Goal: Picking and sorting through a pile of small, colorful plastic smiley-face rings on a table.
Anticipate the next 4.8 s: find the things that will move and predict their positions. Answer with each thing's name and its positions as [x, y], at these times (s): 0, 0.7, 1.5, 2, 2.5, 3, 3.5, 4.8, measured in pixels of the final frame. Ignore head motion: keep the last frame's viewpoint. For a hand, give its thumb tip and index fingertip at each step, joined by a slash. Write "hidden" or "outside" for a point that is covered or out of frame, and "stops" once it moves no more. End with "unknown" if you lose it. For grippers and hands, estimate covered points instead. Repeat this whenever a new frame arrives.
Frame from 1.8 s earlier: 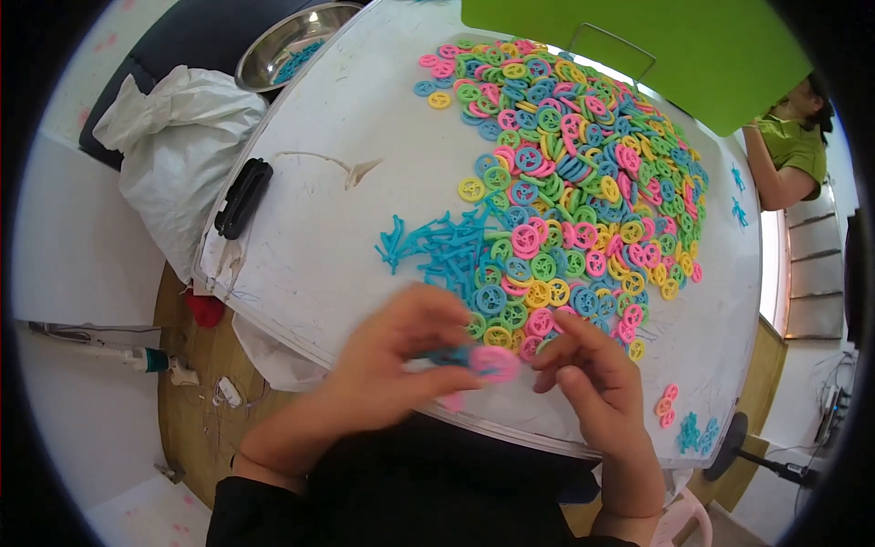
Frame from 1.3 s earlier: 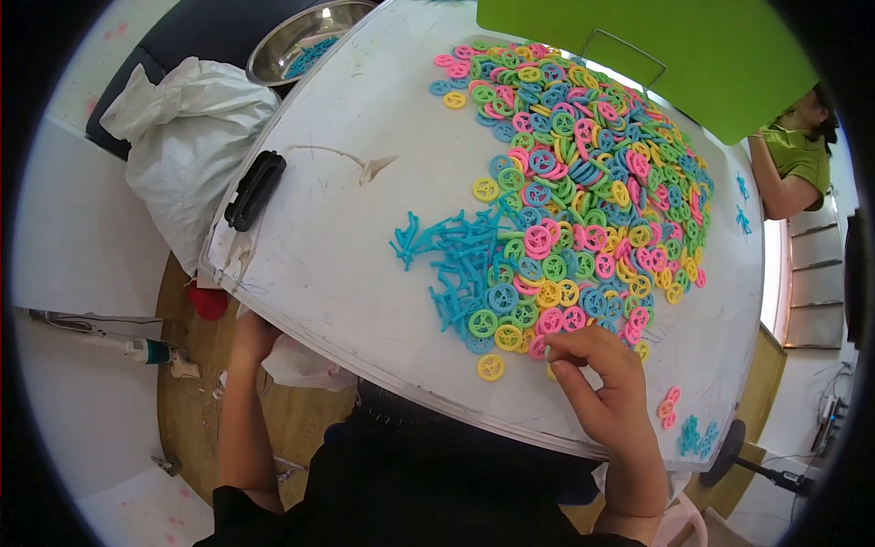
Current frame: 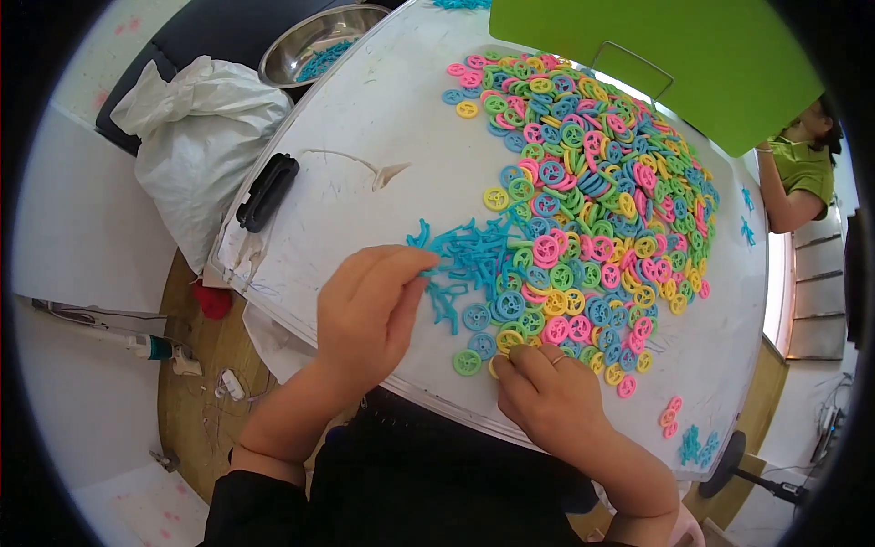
yellow plastic ring: [495, 366] [569, 341] [569, 340] [557, 343] [560, 340] [515, 359] [470, 375] [487, 362]
teal plastic toy frame: [429, 272] [543, 353] [538, 355] [528, 357] [540, 346] [504, 379] [482, 347] [497, 326]
left hand: [419, 282]/[436, 266] [533, 351]/[540, 333] [533, 356]/[535, 342] [528, 358]/[528, 340] [527, 350]/[533, 337] [508, 355]/[501, 341] [486, 365]/[491, 336] [493, 339]/[499, 317]
right hand: [511, 386]/[503, 361] [569, 337]/[564, 332] [567, 357]/[574, 314] [553, 361]/[557, 317] [559, 359]/[559, 313] [521, 404]/[510, 396] [597, 325]/[594, 308] [555, 333]/[557, 316]

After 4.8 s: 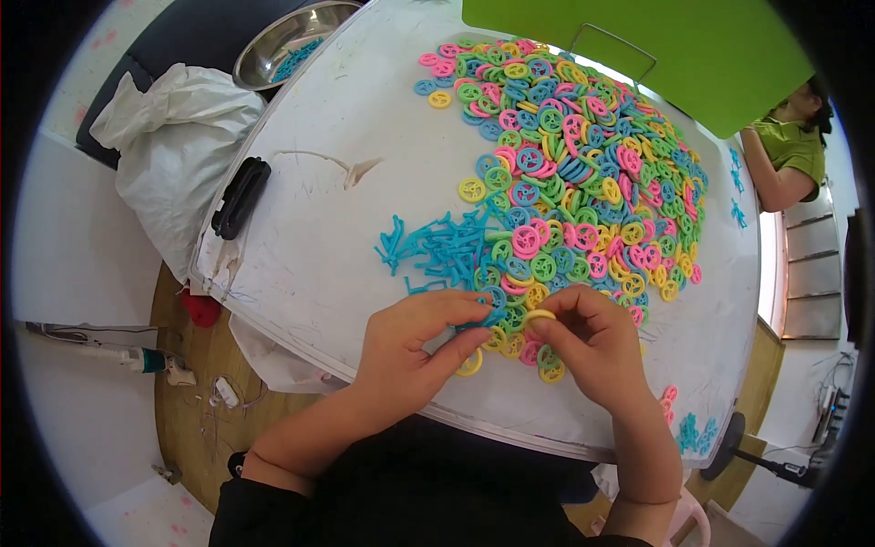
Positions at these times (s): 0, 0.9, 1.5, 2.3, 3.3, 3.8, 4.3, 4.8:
yellow plastic ring: [468, 362] [480, 371] [485, 377] [491, 385] hidden hidden hidden hidden
teal plastic toy frame: [477, 323] [487, 340] [519, 345] [492, 348] hidden hidden hidden hidden
yellow plastic ring: [540, 319] [540, 327] [538, 325] [529, 339] hidden hidden hidden hidden
teal plastic toy frame: [422, 287] [422, 287] [422, 287] [422, 287] [422, 287] [408, 312] [418, 340] [420, 342]
blue plastic ring: hidden hidden hidden hidden [463, 345] [479, 364] [486, 372] [492, 380]
left hand: [474, 337]/[479, 314] [488, 347]/[495, 322] [507, 354]/[516, 328] [502, 364]/[494, 324] [335, 396]/[344, 383] [393, 349]/[416, 320] [407, 363]/[424, 331] [415, 340]/[425, 326]
right hand: [539, 327]/[541, 309] [539, 333]/[535, 320] [540, 326]/[542, 311] [528, 362]/[520, 315] [526, 354]/[507, 338] [496, 376]/[483, 348] [500, 382]/[491, 356] [501, 385]/[496, 365]

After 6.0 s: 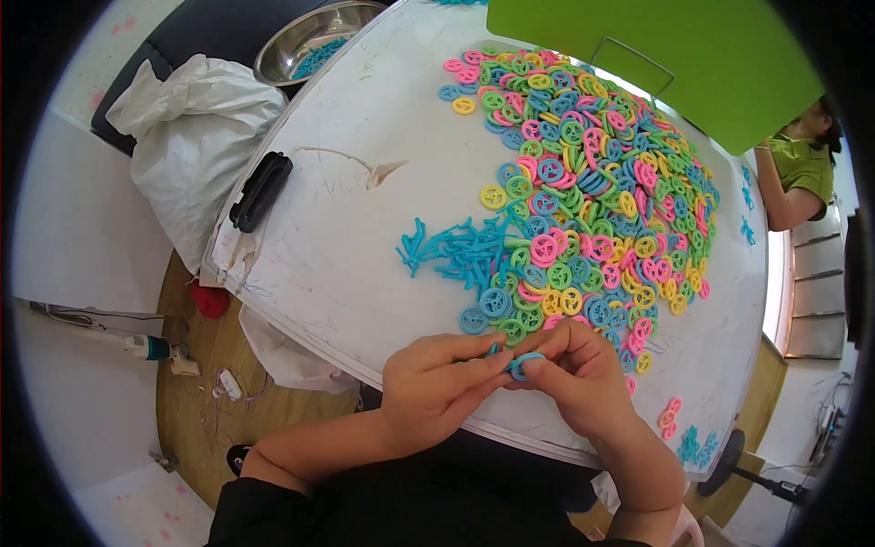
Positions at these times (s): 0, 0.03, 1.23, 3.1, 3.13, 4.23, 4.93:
teal plastic toy frame: [494, 351] [491, 357] [502, 351] [525, 357] [525, 357] [520, 352] [511, 352]
blue plastic ring: [526, 365] [526, 365] [533, 353] [539, 379] [538, 380] [525, 371] [512, 370]
blue plastic ring: hidden hidden hidden [550, 329] [551, 329] [542, 332] [530, 338]
left hand: [494, 378]/[506, 356] [495, 379]/[507, 358] [506, 372]/[501, 339] [506, 355]/[514, 337] [507, 356]/[515, 338] [506, 355]/[509, 338] [501, 352]/[500, 335]
right hand: [526, 363]/[537, 358] [527, 363]/[535, 357] [534, 367]/[523, 329] [554, 317]/[548, 316] [553, 317]/[548, 318] [541, 337]/[540, 308] [535, 349]/[526, 313]

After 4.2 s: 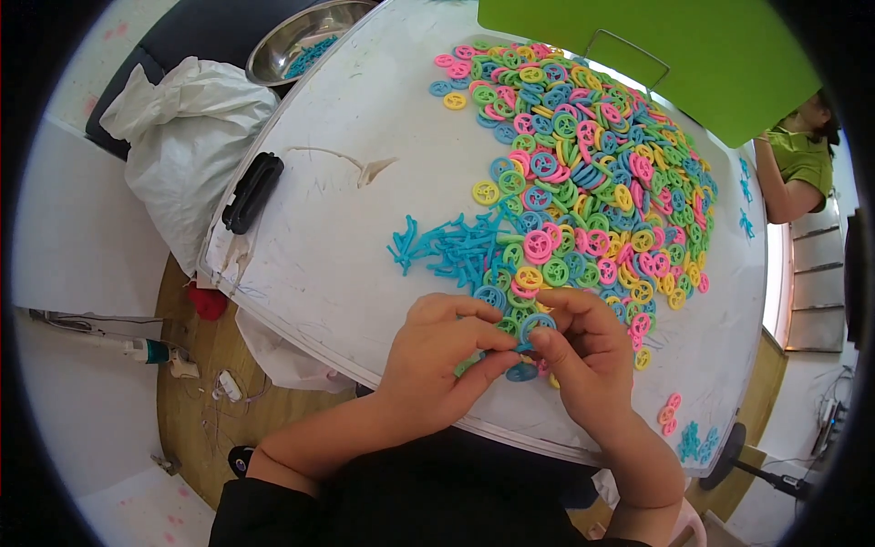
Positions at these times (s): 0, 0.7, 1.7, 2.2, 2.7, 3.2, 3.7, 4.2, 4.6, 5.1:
teal plastic toy frame: [514, 351] [506, 352] [279, 380] hidden hidden hidden hidden hidden hidden hidden
blue plastic ring: [520, 371] [507, 370] [286, 395] hidden hidden hidden hidden hidden hidden hidden
blue plastic ring: [537, 331] [525, 336] [299, 365] hidden hidden hidden hidden hidden hidden hidden
blue plastic ring: [489, 298] [489, 298] [489, 298] [489, 298] [516, 294] [546, 289] [536, 329] [541, 328] [544, 329] [532, 322]
teal plastic toy frame: hidden hidden hidden hidden hidden hidden [492, 355] [505, 328] [509, 323] [499, 329]
left hand: [501, 354]/[503, 337] [496, 351]/[494, 335] [278, 365]/[274, 347] [300, 329]/[295, 318] [442, 318]/[467, 305] [445, 270]/[469, 252] [501, 338]/[503, 298] [503, 344]/[509, 315] [505, 349]/[517, 331] [507, 349]/[501, 303]
right hand: [536, 335]/[535, 306] [530, 348]/[519, 311] [579, 314]/[579, 269] [523, 327]/[517, 305] [503, 317]/[492, 289] [558, 304]/[552, 283] [540, 334]/[531, 320] [545, 322]/[538, 314] [544, 319]/[543, 314] [532, 342]/[529, 291]

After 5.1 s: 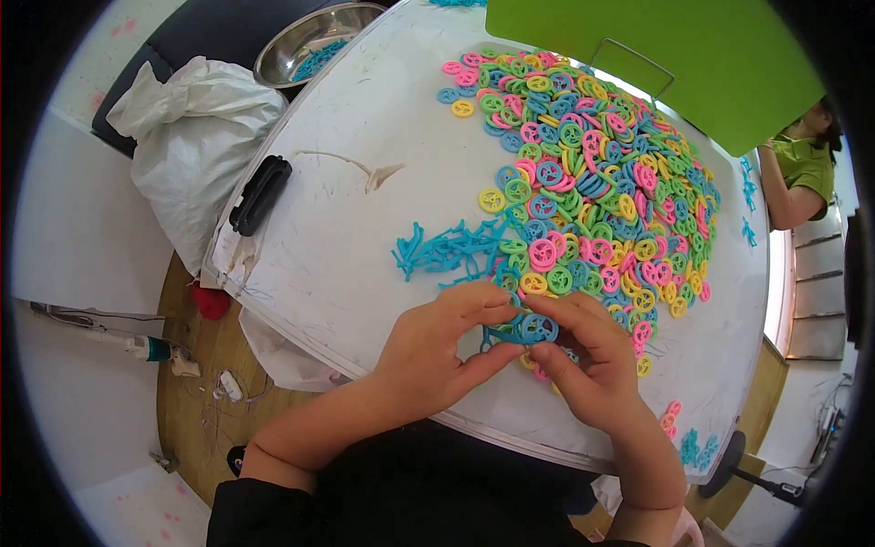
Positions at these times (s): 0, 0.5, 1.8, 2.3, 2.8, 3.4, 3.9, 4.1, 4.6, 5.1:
blue plastic ring: [536, 328] [533, 339] [459, 315] [522, 348] [532, 341] [508, 348] [503, 349] [478, 345] hidden hidden
teal plastic toy frame: [503, 334] [501, 340] [438, 278] [505, 321] [527, 324] [496, 320] [491, 331] [470, 326] hidden hidden
blue plastic ring: hidden hidden hidden [546, 307] [547, 314] [531, 312] [526, 324] [508, 322] [280, 364] hidden
blue plastic ring: hidden hidden hidden hidden hidden hidden hidden hidden [463, 313] [571, 372]
left hand: [511, 354]/[506, 308] [508, 360]/[502, 328] [429, 271]/[435, 251] [493, 320]/[499, 297] [511, 331]/[517, 313] [504, 325]/[498, 310] [496, 330]/[492, 314] [466, 330]/[462, 309] [289, 341]/[289, 331] [309, 337]/[307, 313]
right hand: [536, 347]/[533, 297] [535, 352]/[524, 313] [515, 325]/[509, 298] [550, 308]/[544, 293] [543, 307]/[535, 300] [531, 334]/[530, 283] [528, 337]/[521, 291] [542, 316]/[529, 273] [494, 351]/[484, 327] [485, 364]/[476, 339]

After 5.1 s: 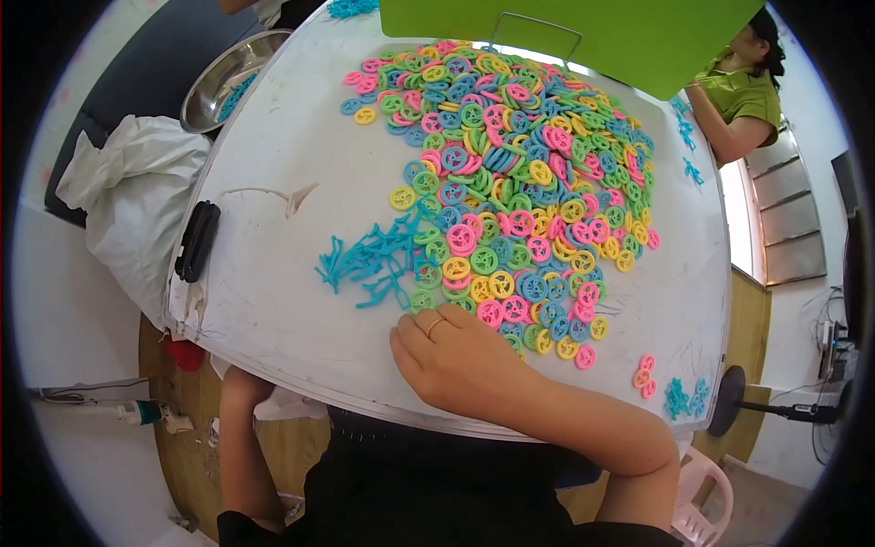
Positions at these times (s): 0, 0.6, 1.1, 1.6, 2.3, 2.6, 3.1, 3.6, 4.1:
blue plastic ring: [509, 352] [621, 375] [612, 374] stops
teal plastic toy frame: [383, 290] [383, 290] [385, 326] [380, 345] [433, 333] [445, 333] [441, 339] [440, 335] [404, 327]
green plastic ring: hidden [438, 322] [438, 322] [440, 332] [445, 325] [462, 318] [456, 310] [447, 319] [409, 289]
left hand: [273, 372]/[266, 349] [358, 359]/[371, 341] [368, 339]/[381, 308] [354, 358]/[366, 335] [415, 342]/[421, 313] [434, 342]/[433, 318] [432, 340]/[424, 330] [425, 338]/[419, 319] [396, 307]/[388, 303]
right hand: [424, 361]/[408, 339] [632, 359]/[628, 342] [486, 354]/[469, 324] [458, 344]/[448, 324] [456, 331]/[447, 310] [460, 310]/[458, 306] [462, 311]/[456, 284] [452, 340]/[437, 292] [461, 351]/[424, 337]

